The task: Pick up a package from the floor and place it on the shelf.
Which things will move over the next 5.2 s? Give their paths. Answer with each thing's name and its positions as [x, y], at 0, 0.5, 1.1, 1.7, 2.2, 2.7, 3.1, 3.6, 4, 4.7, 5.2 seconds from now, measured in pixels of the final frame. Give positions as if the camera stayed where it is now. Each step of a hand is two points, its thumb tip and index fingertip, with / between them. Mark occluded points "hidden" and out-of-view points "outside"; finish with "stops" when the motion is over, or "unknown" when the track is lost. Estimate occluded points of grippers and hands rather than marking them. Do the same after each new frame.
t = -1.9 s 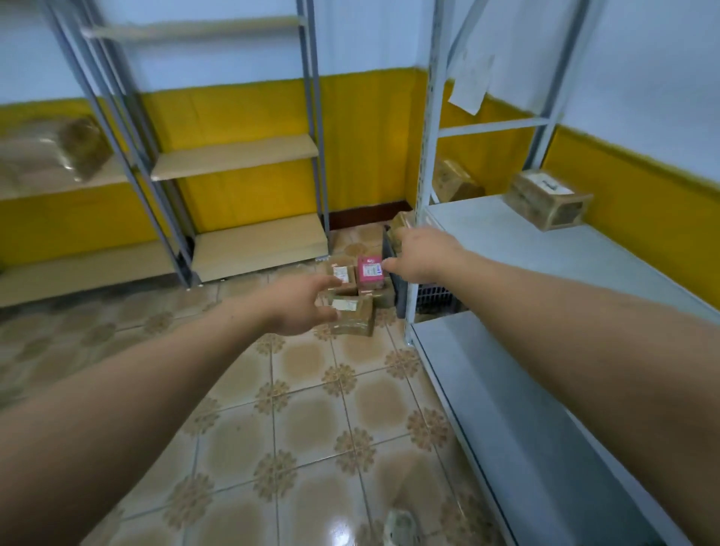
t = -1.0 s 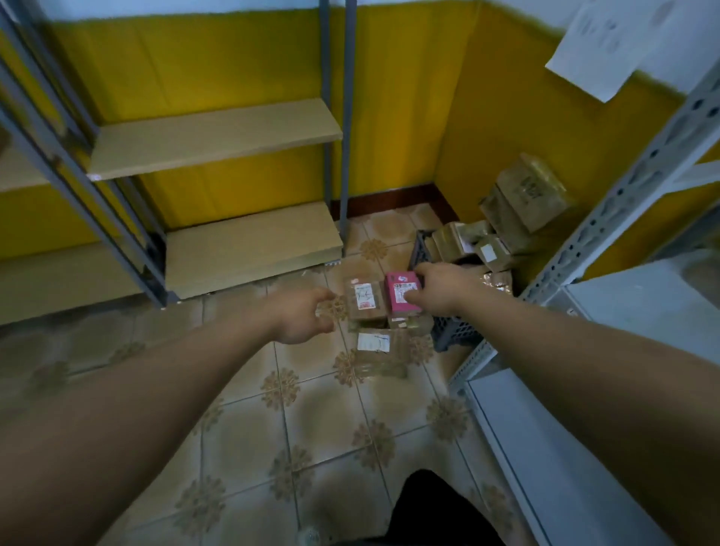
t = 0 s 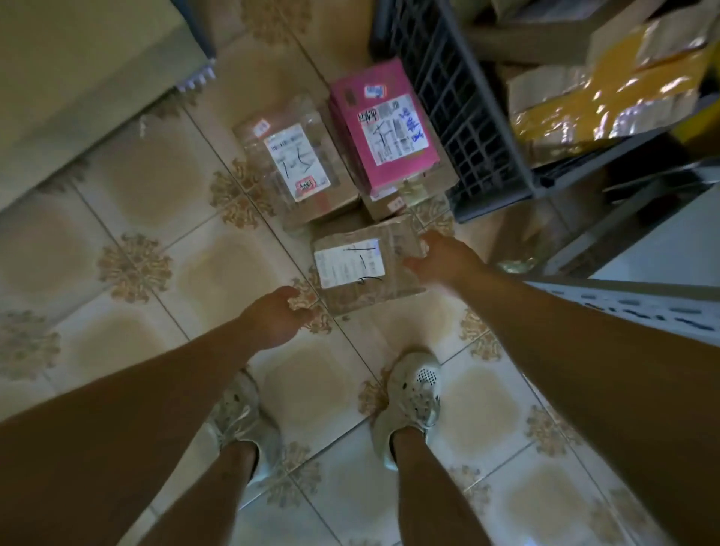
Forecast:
taped brown package marked 1-6: [367, 265] [369, 270] [341, 292] hidden hidden hidden hidden hidden hidden hidden hidden
left hand: [314, 308]/[296, 291] [343, 288]/[331, 280] [213, 311]/[213, 249] unknown
right hand: [404, 254]/[421, 234] [386, 245]/[414, 219] [420, 273]/[463, 259] unknown

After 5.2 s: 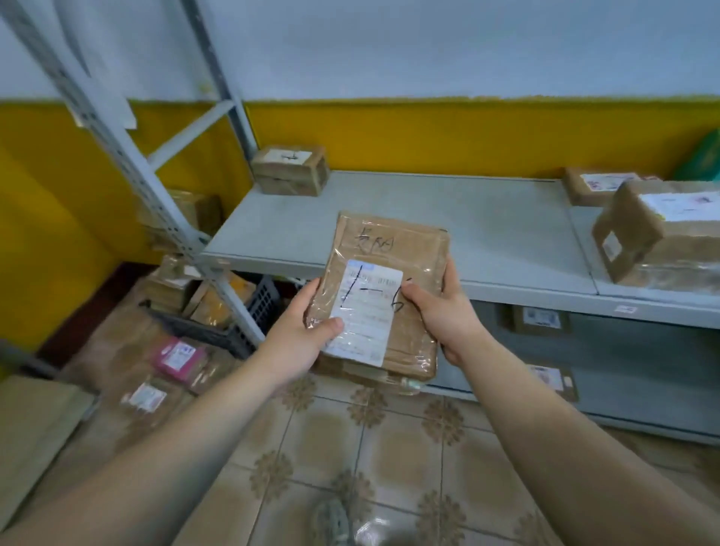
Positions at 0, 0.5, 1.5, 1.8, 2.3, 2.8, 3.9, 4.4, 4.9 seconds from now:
taped brown package marked 1-6: [380, 299] [304, 353] [328, 352] [342, 334] [343, 319] [336, 301] [336, 289] stops
left hand: [341, 317]/[331, 275] [257, 367]/[249, 333] [305, 357]/[305, 340] [317, 336]/[314, 321] [308, 340]/[301, 332] [309, 347]/[303, 330] [306, 345]/[302, 330] [309, 345]/[302, 330] [291, 358]/[287, 340]
right hand: [402, 287]/[428, 252] [316, 329]/[344, 307] [331, 344]/[344, 335] [341, 331]/[361, 323] [327, 328]/[339, 311] [317, 310]/[327, 294] [323, 296]/[329, 284] [318, 300]/[326, 284] [315, 329]/[324, 311]

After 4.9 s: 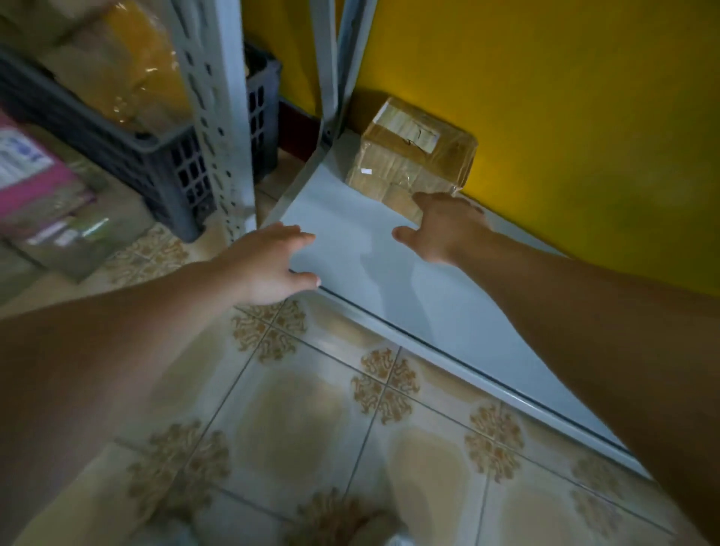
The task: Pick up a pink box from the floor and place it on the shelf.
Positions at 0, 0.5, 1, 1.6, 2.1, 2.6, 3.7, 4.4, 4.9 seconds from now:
pink box: [25, 169] [25, 169] [25, 169] [25, 169] [25, 169] [25, 169] outside outside outside

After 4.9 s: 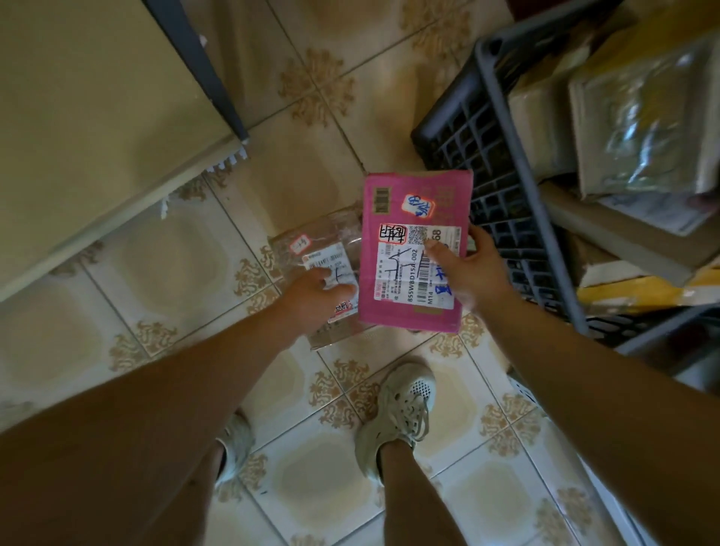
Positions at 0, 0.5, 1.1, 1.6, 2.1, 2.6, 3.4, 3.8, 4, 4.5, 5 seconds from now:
pink box: [414, 251] hidden hidden hidden hidden hidden hidden hidden outside outside outside

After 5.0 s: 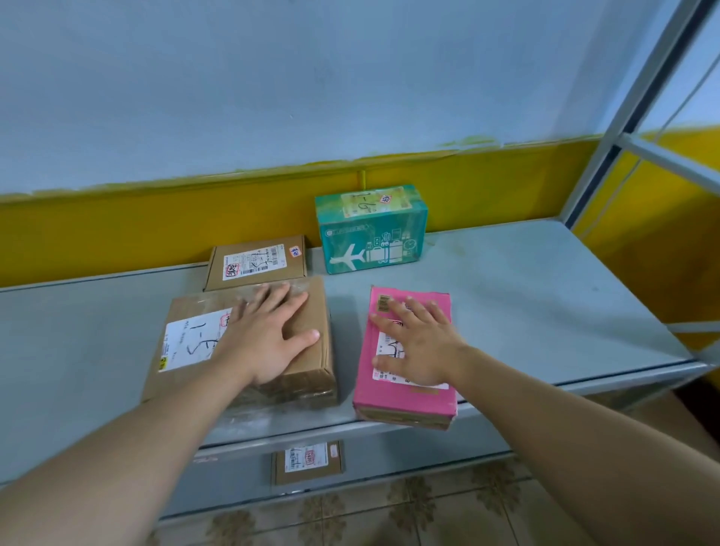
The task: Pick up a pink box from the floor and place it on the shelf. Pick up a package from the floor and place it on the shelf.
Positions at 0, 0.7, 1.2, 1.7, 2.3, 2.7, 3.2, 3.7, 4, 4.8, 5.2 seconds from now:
pink box: [407, 355] [408, 346] [431, 333] [436, 338] [427, 330] [423, 328] [425, 350] [425, 350] [425, 350] hidden hidden
left hand: [316, 324]/[305, 283] [316, 324]/[305, 284] [315, 324]/[305, 284] [316, 323]/[305, 283] [315, 324]/[306, 283] [314, 324]/[305, 283] [317, 324]/[306, 284] [279, 369]/[273, 314] outside unknown
right hand: [372, 355]/[372, 309] [364, 359]/[368, 314] [429, 326]/[447, 284] [422, 376]/[414, 314] [374, 349]/[401, 306] [387, 331]/[406, 291] [389, 336]/[406, 296] [358, 308]/[385, 263] [71, 381]/[132, 307] unknown

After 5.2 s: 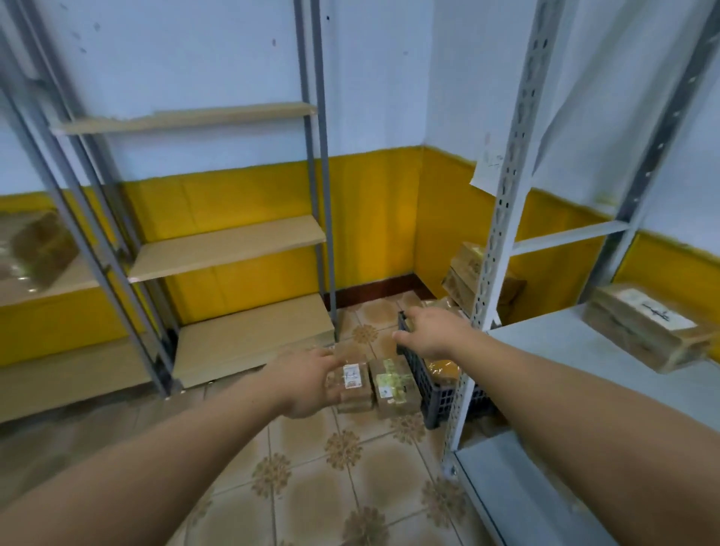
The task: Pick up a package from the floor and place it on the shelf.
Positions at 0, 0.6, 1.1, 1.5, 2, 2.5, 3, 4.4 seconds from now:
taped brown package marked 1-5: [352, 384] [352, 384] [352, 384] [352, 384] [352, 384] [351, 380] [348, 319] [356, 297]
left hand: [350, 387]/[350, 350] [315, 306]/[321, 294] [330, 286]/[335, 280] [333, 302]/[342, 302] [340, 356]/[341, 357] [350, 363]/[351, 359] [342, 296]/[354, 293] [364, 265]/[408, 231]
right hand: [390, 329]/[408, 307] [363, 289]/[379, 287] [372, 280]/[386, 285] [367, 309]/[381, 319] [356, 370]/[363, 384] [358, 387]/[359, 395] [345, 324]/[358, 333] [312, 331]/[323, 342]

